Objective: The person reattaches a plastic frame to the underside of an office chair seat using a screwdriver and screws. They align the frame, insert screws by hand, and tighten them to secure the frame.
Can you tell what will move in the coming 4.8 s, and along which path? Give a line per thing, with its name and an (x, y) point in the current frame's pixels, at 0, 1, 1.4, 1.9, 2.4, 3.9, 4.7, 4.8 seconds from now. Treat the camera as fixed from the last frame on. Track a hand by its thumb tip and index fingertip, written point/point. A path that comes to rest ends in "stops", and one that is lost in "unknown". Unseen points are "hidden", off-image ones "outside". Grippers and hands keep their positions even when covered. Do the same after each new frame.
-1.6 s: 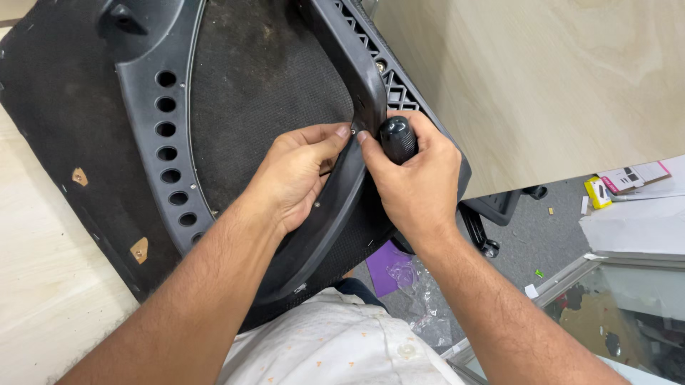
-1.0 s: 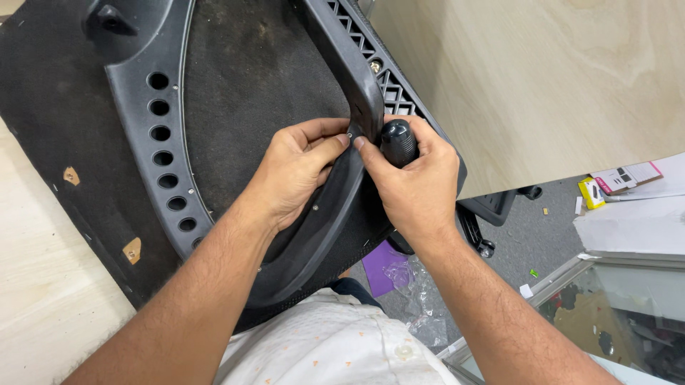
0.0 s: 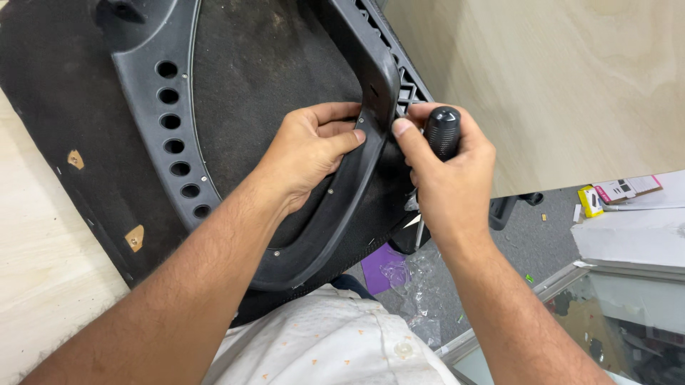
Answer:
black-handled screwdriver: (440, 144) (463, 75) (419, 50) (405, 46) (409, 45) (424, 99) (399, 181) (398, 178)
dark grey plastic armrest frame with round holes: (163, 109) (167, 116) (165, 115) (166, 117) (168, 115) (164, 120) (157, 121) (154, 122)
left hand: (360, 136)/(365, 114) (365, 134)/(365, 114) (362, 134)/(364, 116) (362, 135)/(365, 118) (364, 136)/(365, 118) (368, 131)/(376, 131) (352, 89)/(365, 89) (358, 74)/(369, 80)
right hand: (404, 130)/(412, 123) (465, 72)/(513, 38) (437, 67)/outside (439, 29)/outside (440, 27)/(470, 1) (384, 100)/(411, 93) (378, 102)/(370, 96) (374, 102)/(369, 85)

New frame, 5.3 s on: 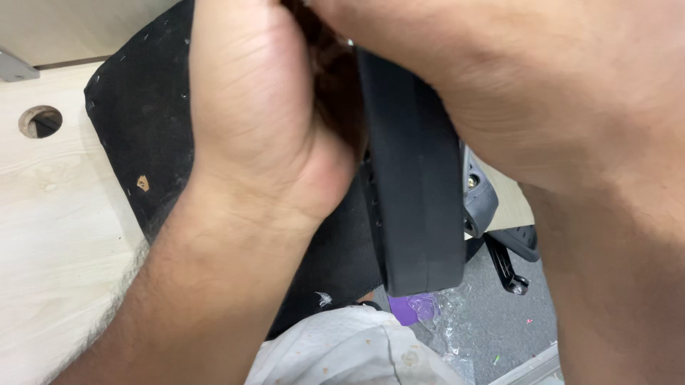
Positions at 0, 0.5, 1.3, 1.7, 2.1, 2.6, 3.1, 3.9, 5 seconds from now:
black-handled screwdriver: (349, 162) (220, 116) (242, 150) (253, 146) (263, 147) (317, 141) (336, 153) (299, 152) (308, 163)
dark grey plastic armrest frame with round holes: (412, 171) (149, 118) (158, 138) (160, 136) (168, 141) (203, 112) (216, 113) (195, 114) (186, 158)
left hand: outside (157, 96)/(192, 67) (178, 159)/(199, 141) (187, 155)/(203, 147) (193, 158)/(217, 132) (205, 137)/(235, 111) (126, 86)/(149, 60) (147, 139)/(162, 158) (97, 115)/(168, 182)
right hand: (387, 18)/outside (176, 166)/(198, 60) (181, 217)/(195, 103) (188, 220)/(207, 109) (179, 215)/(198, 99) (217, 184)/(260, 99) (234, 183)/(266, 92) (198, 197)/(241, 105) (223, 117)/(245, 154)

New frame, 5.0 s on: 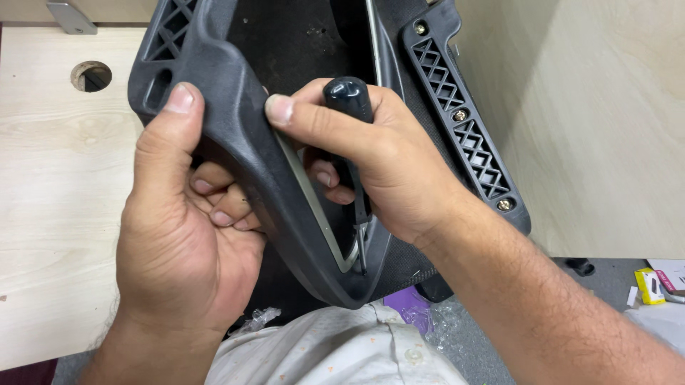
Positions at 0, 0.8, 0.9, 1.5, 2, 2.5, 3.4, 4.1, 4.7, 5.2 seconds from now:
black-handled screwdriver: (355, 160) (464, 160) (469, 193) (487, 178) (452, 211) (443, 214) stops
dark grey plastic armrest frame with round holes: (246, 139) (250, 98) (261, 100) (268, 104) (263, 110) (267, 99) stops
left hand: (177, 87)/(228, 159) (421, 191)/(394, 172) (395, 194)/(387, 161) (419, 158)/(425, 165) (419, 152)/(421, 155) (379, 132)/(391, 132) (409, 135)/(411, 132) (420, 133)/(421, 131) (421, 141)/(423, 138) (420, 141)/(420, 136)
right hand: (286, 106)/(296, 144) (402, 147)/(407, 150) (426, 150)/(429, 157) (457, 127)/(452, 115) (432, 161)/(442, 146) (431, 162)/(442, 146) (428, 159)/(435, 138) (427, 161)/(431, 140) (429, 158)/(434, 138) (428, 157)/(434, 135)

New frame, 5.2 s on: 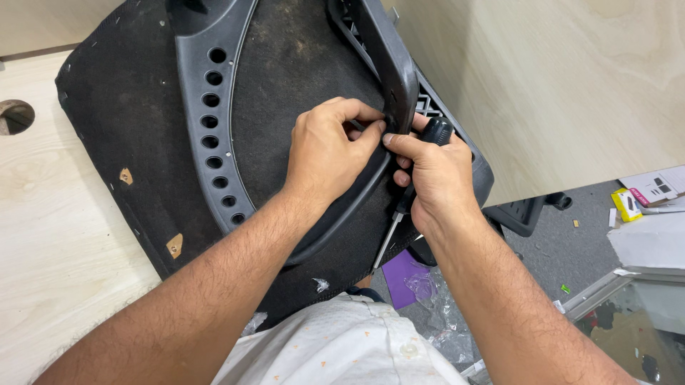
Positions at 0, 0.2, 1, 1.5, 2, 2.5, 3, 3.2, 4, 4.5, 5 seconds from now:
black-handled screwdriver: (409, 192) (409, 193) (410, 192) (410, 192) (410, 191) (411, 192) (452, 182) (478, 108) (413, 46) stops
left hand: (377, 125)/(376, 120) (378, 123)/(373, 114) (373, 128)/(370, 127) (375, 123)/(372, 118) (375, 126)/(371, 121) (376, 133)/(380, 134) (366, 141)/(362, 138) (370, 138)/(366, 136) (374, 138)/(371, 133) stops
right hand: (387, 140)/(390, 115) (388, 141)/(392, 116) (389, 140)/(391, 115) (389, 138)/(391, 115) (388, 138)/(391, 116) (388, 141)/(392, 117) (464, 119)/(462, 94) (538, 63)/(508, 57) outside/(440, 4) outside outside

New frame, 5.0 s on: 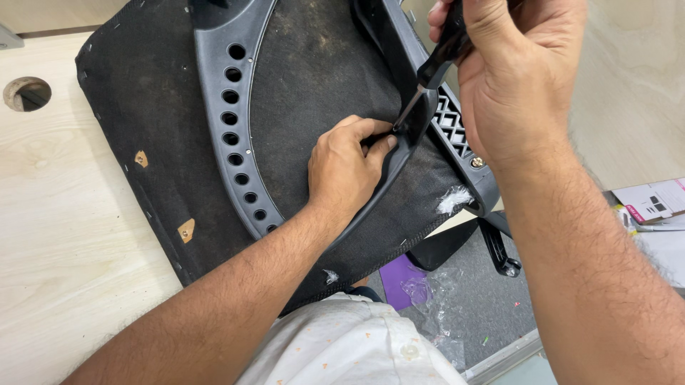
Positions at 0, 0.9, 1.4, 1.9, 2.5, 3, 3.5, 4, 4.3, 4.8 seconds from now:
black-handled screwdriver: (445, 50) (425, 53) (418, 48) (419, 49) (433, 53) (436, 50) (441, 32) (428, 31) (424, 45) (427, 48)
right hand: outside/(468, 5) (446, 22)/(446, 8) (457, 10)/outside outside/(429, 22) outside outside outside outside (428, 7)/outside (421, 26)/outside

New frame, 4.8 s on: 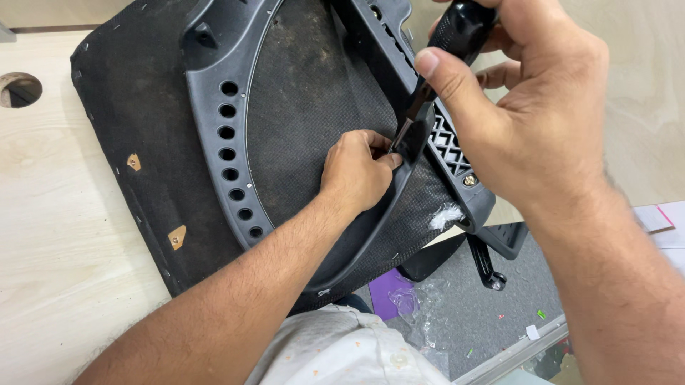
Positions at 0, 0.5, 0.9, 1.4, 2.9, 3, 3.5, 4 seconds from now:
black-handled screwdriver: (432, 77) (422, 71) (417, 68) (419, 62) (452, 57) (451, 55) (423, 64) (418, 69)
right hand: (428, 56)/(447, 12) (407, 72)/(420, 21) (418, 72)/(389, 1) (402, 68)/(406, 5) (461, 29)/outside (463, 24)/outside (426, 46)/outside (397, 79)/(421, 12)

